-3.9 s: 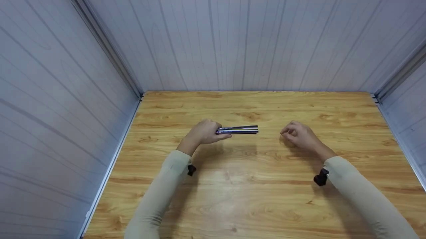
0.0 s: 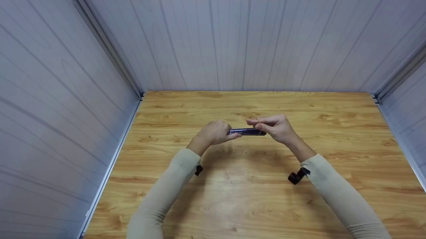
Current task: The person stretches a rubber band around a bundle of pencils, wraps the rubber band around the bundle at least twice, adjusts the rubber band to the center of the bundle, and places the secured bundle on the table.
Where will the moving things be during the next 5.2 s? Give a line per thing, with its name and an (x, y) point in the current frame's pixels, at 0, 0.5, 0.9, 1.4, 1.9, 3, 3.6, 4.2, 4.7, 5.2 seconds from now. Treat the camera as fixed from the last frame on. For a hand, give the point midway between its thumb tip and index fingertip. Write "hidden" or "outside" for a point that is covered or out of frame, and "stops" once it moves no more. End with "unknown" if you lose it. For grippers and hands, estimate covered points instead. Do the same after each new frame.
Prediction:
bundle of dark pencils: (241, 132) (239, 120) (237, 111) (238, 109) (243, 121) (244, 133) (237, 121) (236, 107) (238, 109) (244, 122)
orange rubber band: (256, 124) (254, 131) (262, 119) (270, 117) (267, 121) (263, 127) (255, 133) (260, 119) (270, 118) (270, 121)
left hand: (230, 136) (229, 128) (228, 120) (228, 118) (232, 125) (233, 134) (226, 126) (225, 118) (226, 118) (229, 127)
right hand: (250, 122) (243, 133) (253, 126) (262, 114) (259, 115) (252, 121) (247, 137) (260, 120) (266, 113) (263, 113)

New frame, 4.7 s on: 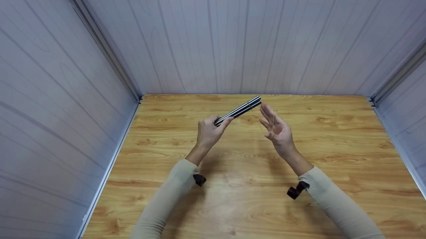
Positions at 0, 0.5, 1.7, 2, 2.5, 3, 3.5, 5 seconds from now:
bundle of dark pencils: (236, 112) (242, 125) (243, 127) (243, 127) (246, 128) (242, 127) (246, 129) (251, 129)
orange rubber band: (268, 121) (267, 124) (257, 126) (257, 127) (260, 128) (256, 127) (259, 129) (261, 128)
left hand: (225, 121) (228, 130) (228, 130) (228, 131) (230, 131) (227, 131) (232, 131) (239, 128)
right hand: (263, 116) (261, 116) (257, 125) (257, 126) (252, 129) (260, 126) stops

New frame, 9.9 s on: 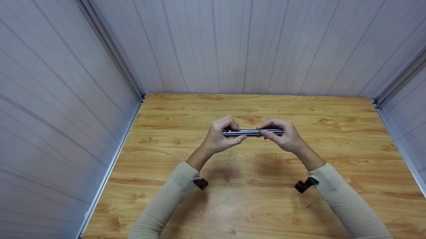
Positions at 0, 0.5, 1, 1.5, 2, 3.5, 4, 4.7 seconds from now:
bundle of dark pencils: (254, 133) (254, 131) (254, 132) (254, 132) (253, 134) (250, 132) (252, 124) (253, 132)
orange rubber band: (259, 133) (258, 131) (257, 132) (257, 132) (257, 134) (249, 132) (251, 124) (253, 132)
left hand: (239, 132) (240, 132) (241, 132) (242, 132) (242, 133) (235, 131) (236, 124) (235, 132)

